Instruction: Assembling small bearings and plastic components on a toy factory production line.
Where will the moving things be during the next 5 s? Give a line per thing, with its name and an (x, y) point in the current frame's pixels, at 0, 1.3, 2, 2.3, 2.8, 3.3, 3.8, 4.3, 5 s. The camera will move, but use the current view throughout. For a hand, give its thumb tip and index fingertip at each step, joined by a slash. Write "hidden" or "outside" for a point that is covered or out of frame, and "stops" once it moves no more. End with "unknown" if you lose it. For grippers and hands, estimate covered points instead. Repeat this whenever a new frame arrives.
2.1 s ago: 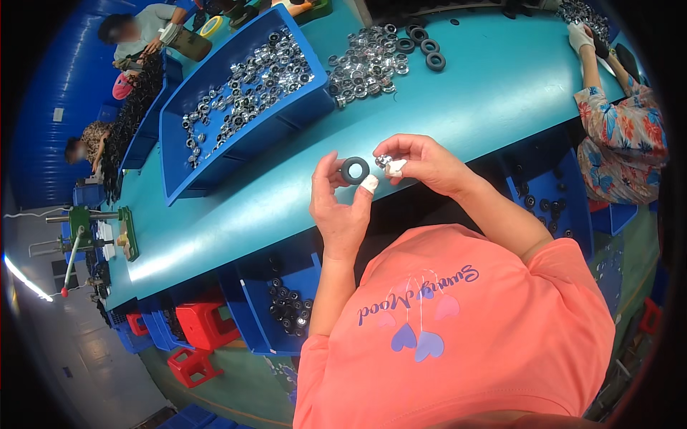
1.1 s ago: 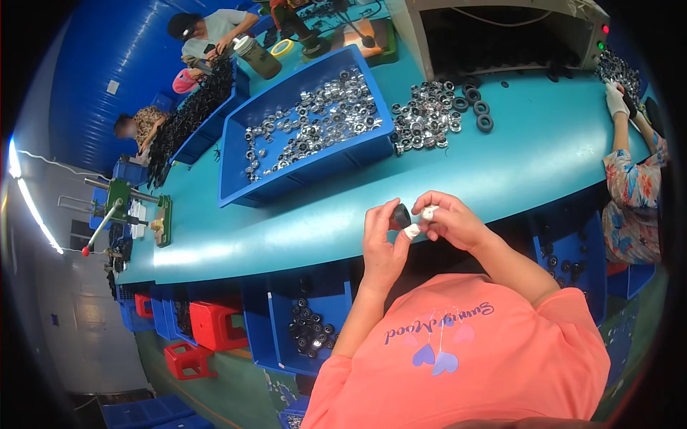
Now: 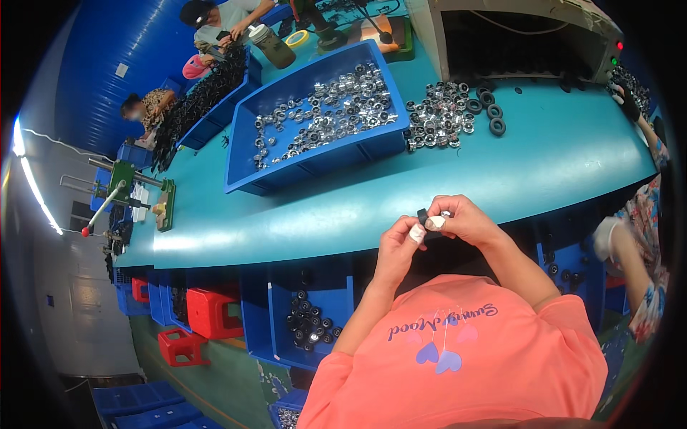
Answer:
black rubber toy tire: (423, 218) (424, 214) (415, 208) (417, 207) (416, 207) (418, 208) (415, 205) (415, 214) (436, 195)
chrome wheel hub: (445, 214) (447, 211) (452, 190) (441, 194) (431, 201) (423, 207) (415, 209) (415, 215) (436, 195)
left hand: (423, 229)/(422, 230) (419, 218)/(424, 215) (401, 212)/(409, 205) (408, 211)/(413, 204) (404, 210)/(412, 206) (406, 210)/(414, 199) (415, 211)/(415, 196) (416, 212)/(416, 200) (440, 210)/(427, 181)
right hand: (428, 225)/(431, 226) (430, 225)/(432, 222) (450, 196)/(436, 177) (440, 209)/(431, 180) (434, 210)/(433, 196) (435, 217)/(433, 211) (433, 226)/(429, 218) (429, 225)/(420, 208) (445, 199)/(434, 187)

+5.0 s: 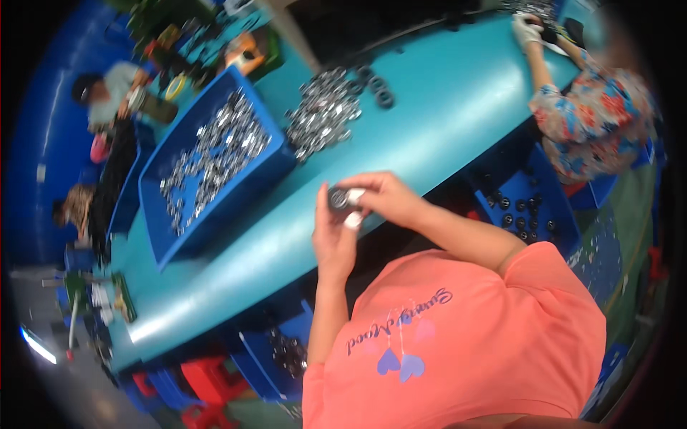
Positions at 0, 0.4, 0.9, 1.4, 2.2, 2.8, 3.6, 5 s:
black rubber toy tire: (339, 198) (337, 206) (334, 210) (328, 208) (333, 210) (333, 214) (335, 211) hidden
chrome wheel hub: (339, 198) (337, 207) (336, 211) (335, 211) (334, 211) (333, 214) (335, 211) hidden
black rubber toy tire: (384, 99) (384, 99) (384, 99) (384, 99) (384, 99) (384, 99) (384, 99) (360, 151)
left hand: (349, 212)/(326, 188) (344, 217)/(325, 194) (337, 219)/(323, 202) (332, 204)/(326, 196) (348, 220)/(327, 197) (346, 222)/(324, 199) (349, 222)/(327, 198) (338, 201)/(336, 180)
right hand: (350, 199)/(334, 191) (341, 208)/(334, 199) (345, 213)/(332, 210) (344, 210)/(333, 205) (339, 211)/(330, 202) (339, 207)/(329, 201) (338, 195)/(333, 199) (367, 170)/(357, 132)

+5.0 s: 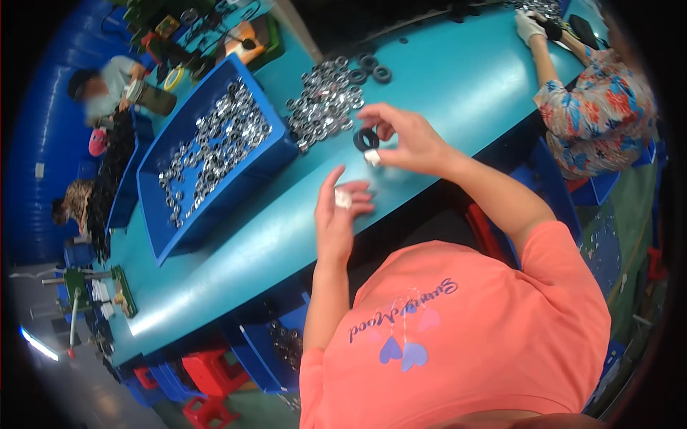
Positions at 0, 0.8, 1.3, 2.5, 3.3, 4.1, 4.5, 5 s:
black rubber toy tire: (366, 139) (334, 210) (330, 215) (326, 216) (330, 217) (326, 217) (309, 224) (314, 223)
chrome wheel hub: hidden hidden hidden (359, 193) (350, 209) (349, 211) (349, 217) (349, 217)
left hand: (343, 190)/(340, 169) (315, 213)/(325, 183) (313, 220)/(322, 193) (346, 221)/(311, 204) (349, 227)/(300, 204) (341, 225)/(316, 202) (297, 235)/(300, 202) (290, 230)/(308, 203)
right hand: (373, 159)/(363, 120) (357, 130)/(344, 113) (355, 131)/(349, 119) (366, 201)/(345, 188) (357, 220)/(341, 205) (356, 224)/(338, 208) (358, 230)/(340, 210) (359, 230)/(344, 211)

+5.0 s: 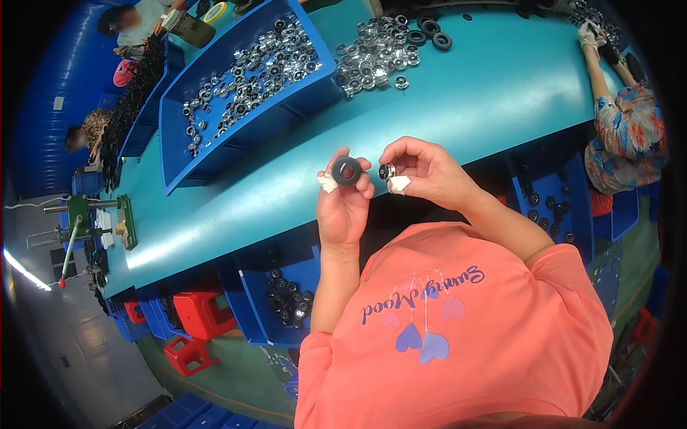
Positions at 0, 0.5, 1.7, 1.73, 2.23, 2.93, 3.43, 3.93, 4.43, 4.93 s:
black rubber toy tire: (346, 171) (350, 169) (377, 162) (379, 162) (371, 164) (374, 163) (368, 170) (372, 161) (372, 153) (379, 153)
chrome wheel hub: (386, 172) (382, 169) (409, 158) (409, 158) (400, 141) (386, 164) (370, 172) (372, 164) (372, 154) (378, 154)
left hand: (319, 173)/(343, 149) (325, 171)/(346, 148) (377, 175)/(378, 170) (378, 175)/(379, 170) (361, 168)/(368, 160) (373, 169)/(369, 149) (371, 170)/(365, 151) (373, 162)/(370, 144) (373, 158)/(367, 137) (388, 167)/(370, 133)
right hand: (395, 187)/(382, 163) (392, 183)/(375, 162) (385, 174)/(384, 170) (386, 174)/(385, 169) (398, 155)/(381, 135) (399, 171)/(386, 157) (391, 177)/(374, 153) (387, 168)/(373, 150) (391, 153)/(376, 139) (387, 156)/(380, 145)

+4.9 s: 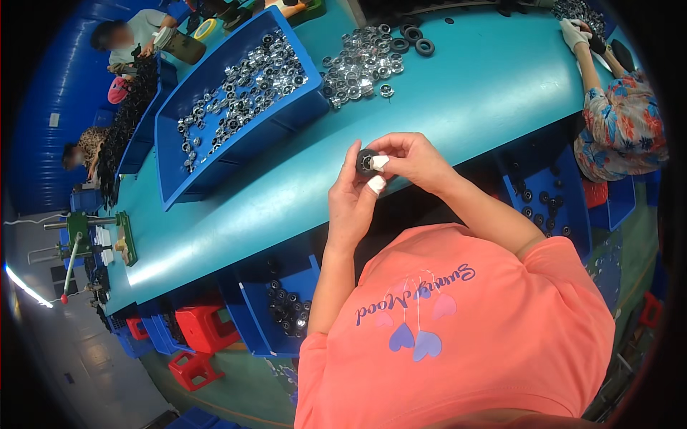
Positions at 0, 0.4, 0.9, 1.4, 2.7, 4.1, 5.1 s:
black rubber toy tire: (367, 162) (372, 162) (367, 163) (369, 168) (290, 254) hidden hidden
chrome wheel hub: (367, 163) (367, 163) (367, 163) (366, 171) (290, 254) hidden hidden
black rubber toy tire: (425, 47) (425, 47) (425, 47) (425, 47) (425, 47) (361, 157) (371, 175)
left hand: (377, 175)/(358, 143) (375, 173)/(362, 145) (377, 174)/(362, 147) (377, 171)/(358, 156) (301, 256)/(280, 243) (346, 166)/(364, 160) (397, 179)/(367, 161)
right hand: (376, 165)/(368, 154) (374, 164)/(370, 154) (376, 155)/(364, 150) (373, 164)/(358, 159) (382, 116)/(385, 115) (395, 109)/(390, 96) (389, 161)/(381, 175)

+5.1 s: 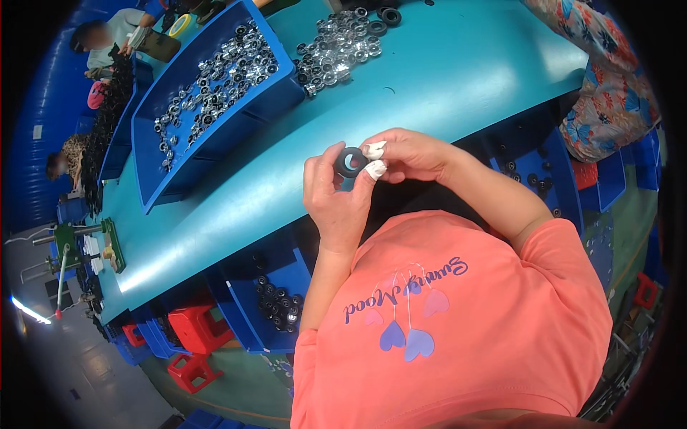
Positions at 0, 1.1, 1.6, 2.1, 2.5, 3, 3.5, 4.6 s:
black rubber toy tire: (351, 162) (330, 161) (332, 161) (336, 160) (344, 164) (331, 165) (332, 164) (336, 168)
chrome wheel hub: hidden (374, 146) (361, 142) (378, 148) (376, 158) (366, 142) (348, 152) (336, 172)
left hand: (377, 164)/(344, 147) (324, 175)/(327, 153) (328, 175)/(331, 156) (327, 174)/(333, 159) (343, 176)/(344, 164) (322, 174)/(329, 164) (321, 172)/(330, 164) (338, 171)/(330, 153)
right hand: (368, 146)/(361, 161) (368, 153)/(349, 142) (363, 163)/(347, 137) (370, 172)/(349, 153) (361, 176)/(356, 174) (362, 159)/(339, 138) (356, 163)/(342, 139) (351, 177)/(337, 157)

